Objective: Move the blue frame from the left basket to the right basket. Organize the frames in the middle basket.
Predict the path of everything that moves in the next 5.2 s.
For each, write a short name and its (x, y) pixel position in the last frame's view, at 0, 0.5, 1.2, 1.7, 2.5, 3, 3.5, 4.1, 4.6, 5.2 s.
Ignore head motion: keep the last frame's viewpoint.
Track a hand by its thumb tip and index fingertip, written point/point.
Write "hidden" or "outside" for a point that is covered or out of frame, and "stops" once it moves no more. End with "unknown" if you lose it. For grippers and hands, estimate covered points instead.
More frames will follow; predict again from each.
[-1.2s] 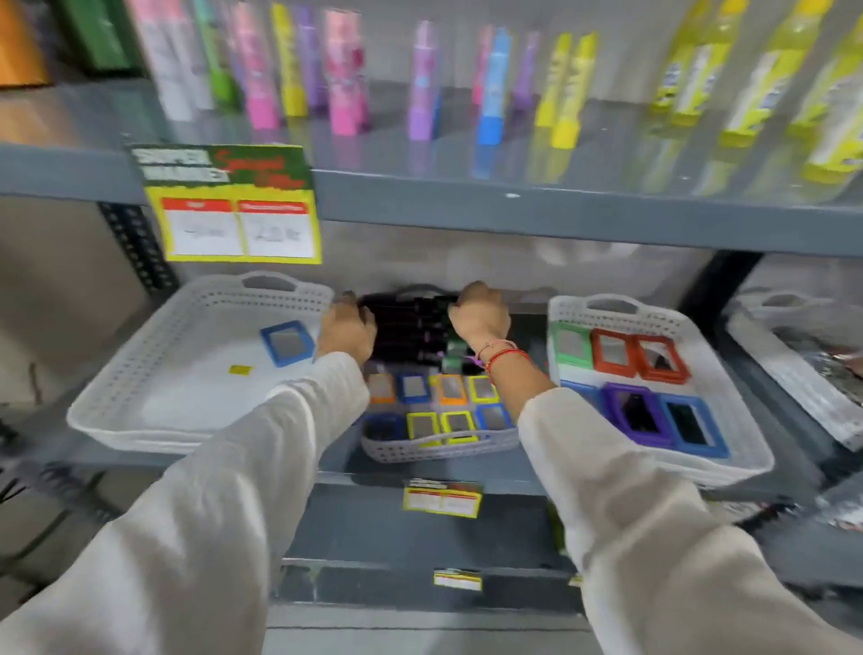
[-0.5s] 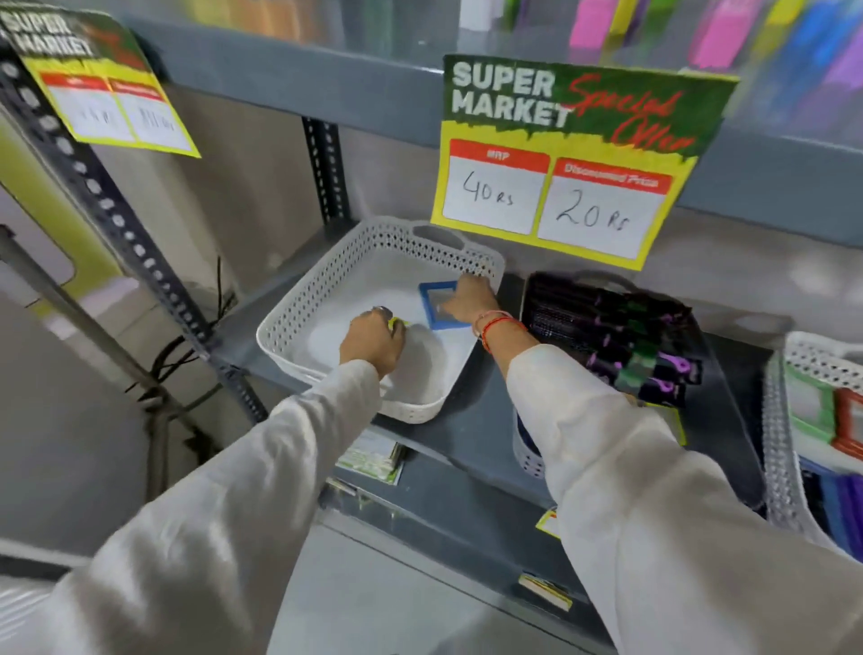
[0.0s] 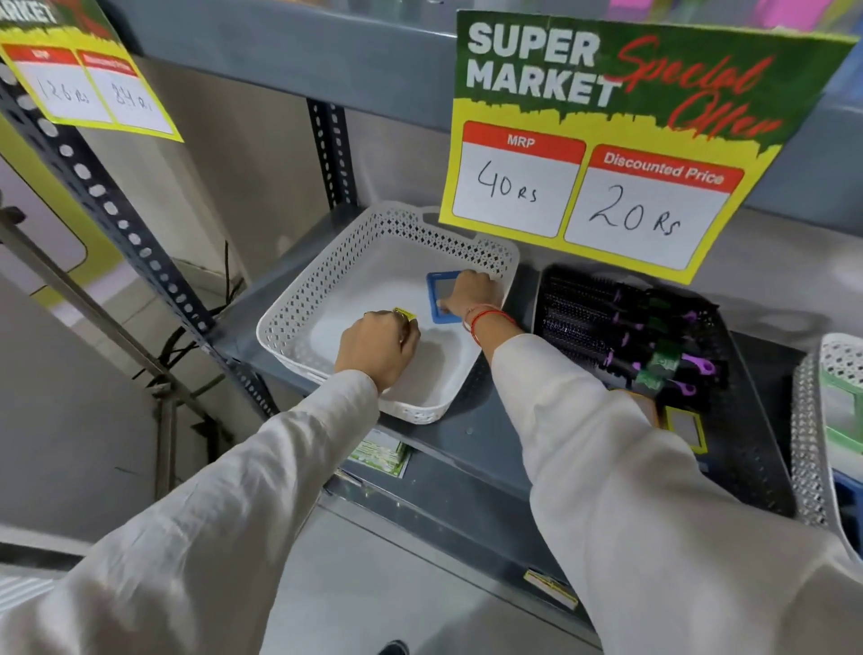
blue rectangular frame: (446, 297) (467, 281) outside outside outside outside stops
white perforated basket with colored frames: (836, 446) (836, 446) (836, 446) (836, 446) (836, 446) outside outside outside outside outside
gray basket with hairbrushes and small frames: (654, 385) (654, 385) (654, 385) (654, 385) (654, 385) (654, 385) (654, 385) (654, 385) (638, 403) (632, 402)
left hand: (412, 317)/(393, 341) (418, 309)/(399, 330) (818, 383)/(777, 367) outside/(861, 440) (834, 477)/(822, 455) (859, 474)/(824, 456) (839, 499)/(814, 467) outside/(854, 505) (854, 452)/(819, 423) (551, 420)/(525, 391)
right hand: (440, 296)/(463, 284) (475, 272)/(489, 275) outside outside outside outside outside outside outside (787, 488)/(794, 474)

